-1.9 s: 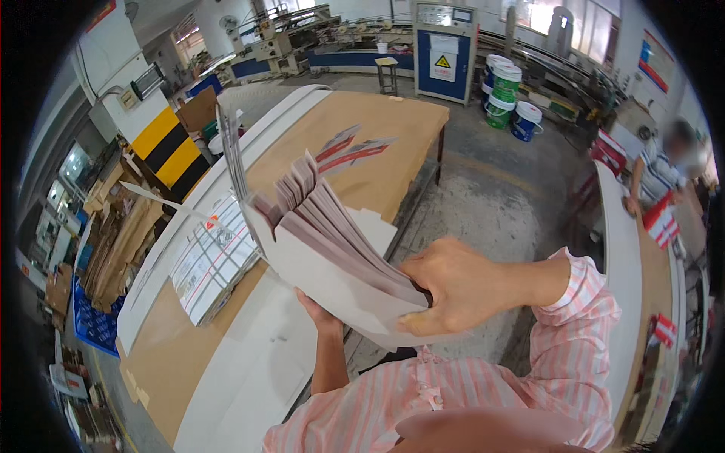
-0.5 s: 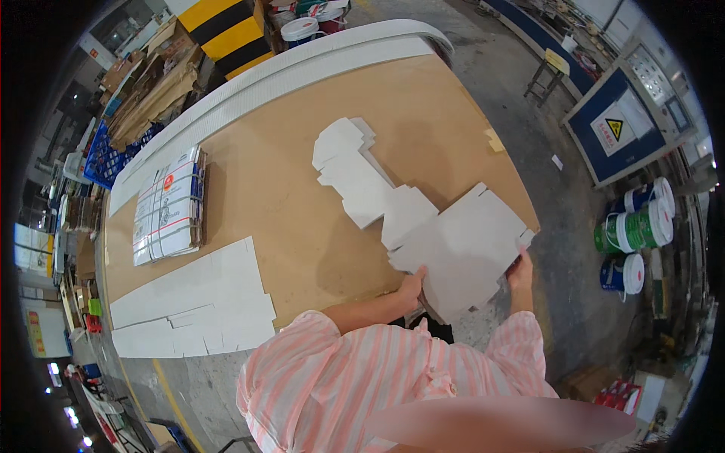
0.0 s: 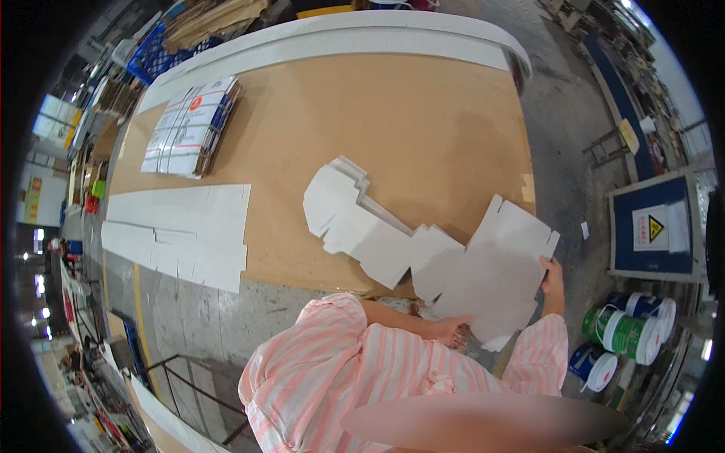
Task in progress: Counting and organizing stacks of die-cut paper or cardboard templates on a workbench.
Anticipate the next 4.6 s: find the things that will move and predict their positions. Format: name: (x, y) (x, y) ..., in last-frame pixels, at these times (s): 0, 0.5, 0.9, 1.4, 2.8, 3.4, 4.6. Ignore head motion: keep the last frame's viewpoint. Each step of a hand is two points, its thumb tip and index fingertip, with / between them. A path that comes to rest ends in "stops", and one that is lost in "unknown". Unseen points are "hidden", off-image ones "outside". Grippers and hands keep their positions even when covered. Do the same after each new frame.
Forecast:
stack of die-cut cardboard templates: (439, 260) (460, 265) (499, 259) (484, 259) (461, 252) stops
left hand: (466, 317)/(466, 331) (476, 201)/(460, 194) (501, 244)/(503, 237) (479, 236)/(482, 229) (413, 209)/(424, 199) (403, 238)/(402, 209) (423, 245)/(418, 211)
right hand: (540, 257)/(540, 249) (559, 224)/(563, 220) (596, 287)/(601, 265) (562, 293)/(561, 269) (559, 294)/(559, 279) (553, 288)/(553, 277) (559, 295)/(557, 282)

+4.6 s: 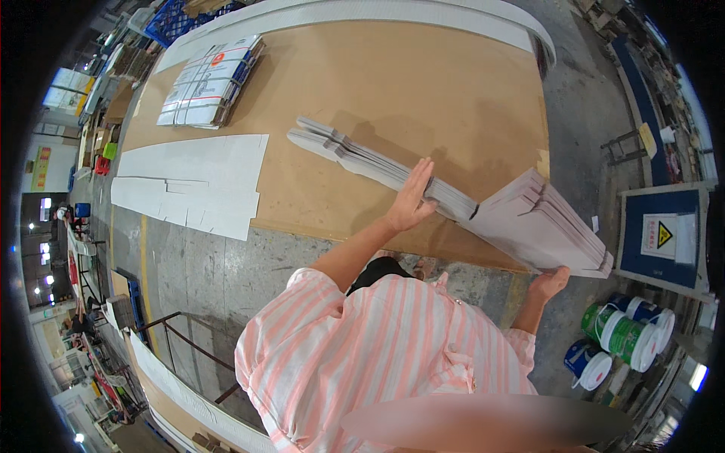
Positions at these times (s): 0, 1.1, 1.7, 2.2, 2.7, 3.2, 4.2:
stack of die-cut cardboard templates: (467, 212) (467, 200) (471, 205) (412, 271) (329, 297) (234, 250) (222, 207)
left hand: (432, 198)/(429, 164) (412, 185)/(413, 159) (412, 187)/(404, 167) (362, 264)/(356, 243) (276, 309)/(268, 294) (202, 263)/(200, 258) (196, 202)/(197, 199)
right hand: (563, 269)/(562, 256) (557, 250)/(558, 243) (571, 258)/(565, 251) (534, 299)/(528, 297) (459, 279)/(457, 272) (316, 188)/(329, 187) (292, 159)/(312, 167)

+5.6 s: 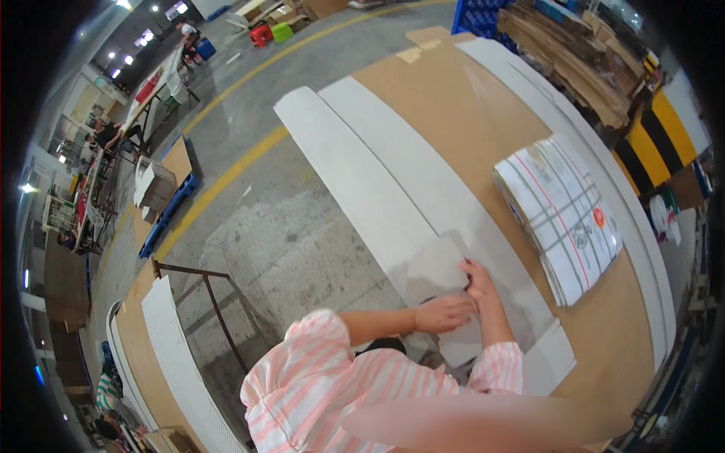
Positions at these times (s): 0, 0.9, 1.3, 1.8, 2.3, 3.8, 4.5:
stack of die-cut cardboard templates: (459, 334) (465, 328) (487, 346) (501, 360) (468, 336) (480, 348) (513, 378)
left hand: (453, 331)/(468, 324) (418, 263)/(419, 262) (478, 319)/(476, 299) (517, 402)/(530, 386) (409, 273)/(407, 264) (420, 279)/(417, 267) (521, 414)/(537, 404)
right hand: (460, 263)/(456, 257) (516, 342)/(532, 338) (515, 374)/(532, 374) (519, 371)/(536, 371) (520, 378)/(537, 378) (525, 386)/(541, 386) (523, 391)/(540, 389)

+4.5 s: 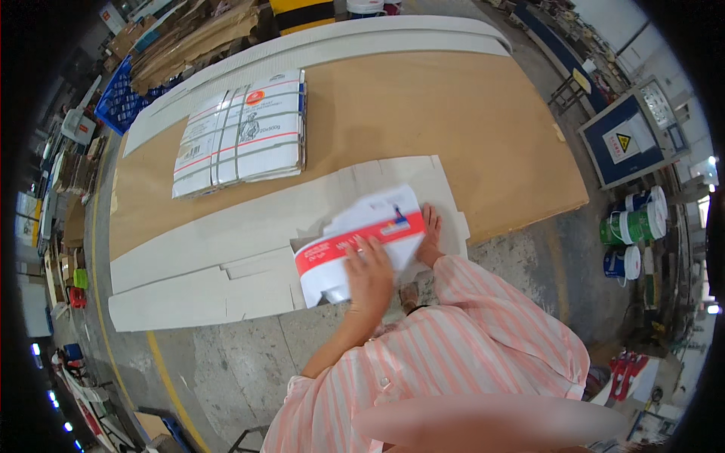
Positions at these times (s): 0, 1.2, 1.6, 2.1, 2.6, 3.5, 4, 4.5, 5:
stack of die-cut cardboard templates: (357, 247) (311, 269) (367, 227) (311, 258) (320, 266) (310, 260) (314, 261) (393, 228) (336, 265)
left hand: (374, 263)/(369, 240) (251, 296)/(246, 293) (363, 258)/(351, 233) (284, 280)/(268, 272) (253, 295)/(253, 292) (260, 289)/(258, 281) (261, 285)/(255, 283) (384, 262)/(378, 239) (260, 297)/(259, 294)
right hand: (411, 228)/(419, 208) (382, 234)/(386, 211) (393, 244)/(395, 224) (388, 232)/(394, 209) unknown

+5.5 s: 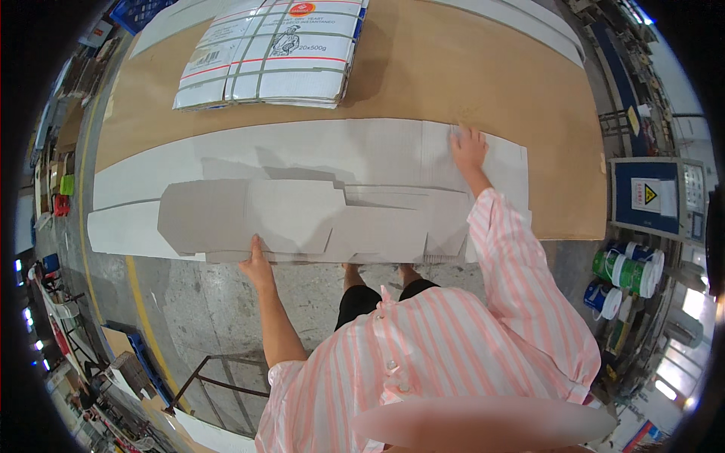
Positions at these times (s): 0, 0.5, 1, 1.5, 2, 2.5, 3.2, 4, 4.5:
stack of die-cut cardboard templates: (340, 221) (337, 223) (334, 225) (336, 221) (410, 173) (321, 204) (444, 198) (331, 213) (336, 217)
left hand: (256, 237)/(258, 237) (253, 240)/(253, 239) (255, 240)/(253, 240) (256, 241)/(253, 241) (376, 241)/(369, 214) (281, 232)/(274, 223) (414, 250)/(416, 222) (263, 233)/(257, 229) (260, 235)/(255, 230)
right hand: (453, 138)/(462, 126) (463, 125)/(462, 118) (439, 113)/(436, 114) (452, 133)/(453, 124) (426, 216)/(435, 190) (427, 210)/(439, 184) (441, 209)/(442, 190) (442, 211)/(454, 185) (446, 211)/(457, 186)

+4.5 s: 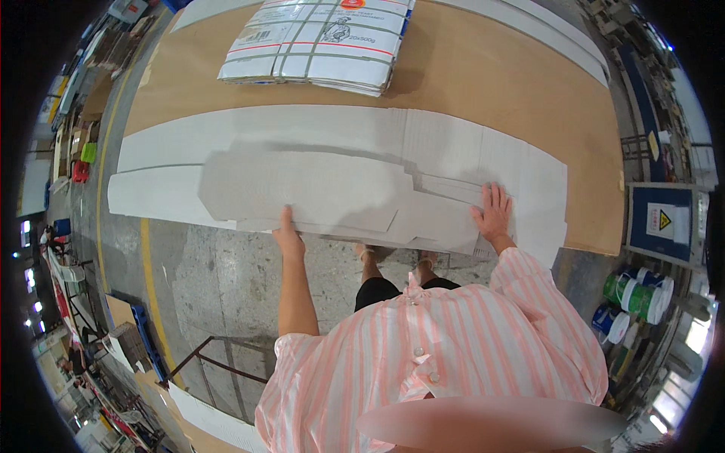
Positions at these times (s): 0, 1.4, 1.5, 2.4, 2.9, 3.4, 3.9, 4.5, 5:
stack of die-cut cardboard templates: (368, 202) (361, 200) (362, 201) (369, 200) (372, 203) (379, 203) (381, 205) (374, 198) (338, 193)
left hand: (290, 210)/(285, 206) (294, 213)/(294, 217) (293, 214)/(294, 218) (279, 212)/(282, 205) (291, 213)/(288, 213) (296, 215)/(289, 211) (285, 213)/(289, 211) (291, 212)/(285, 210) (239, 224)/(247, 212)
right hand: (473, 209)/(486, 186) (467, 115)/(467, 110) (477, 117)/(477, 110) (462, 202)/(477, 183) (468, 202)/(483, 183) (466, 204)/(483, 186) (468, 204)/(483, 186) (472, 200)/(486, 181) (445, 169)/(451, 156)

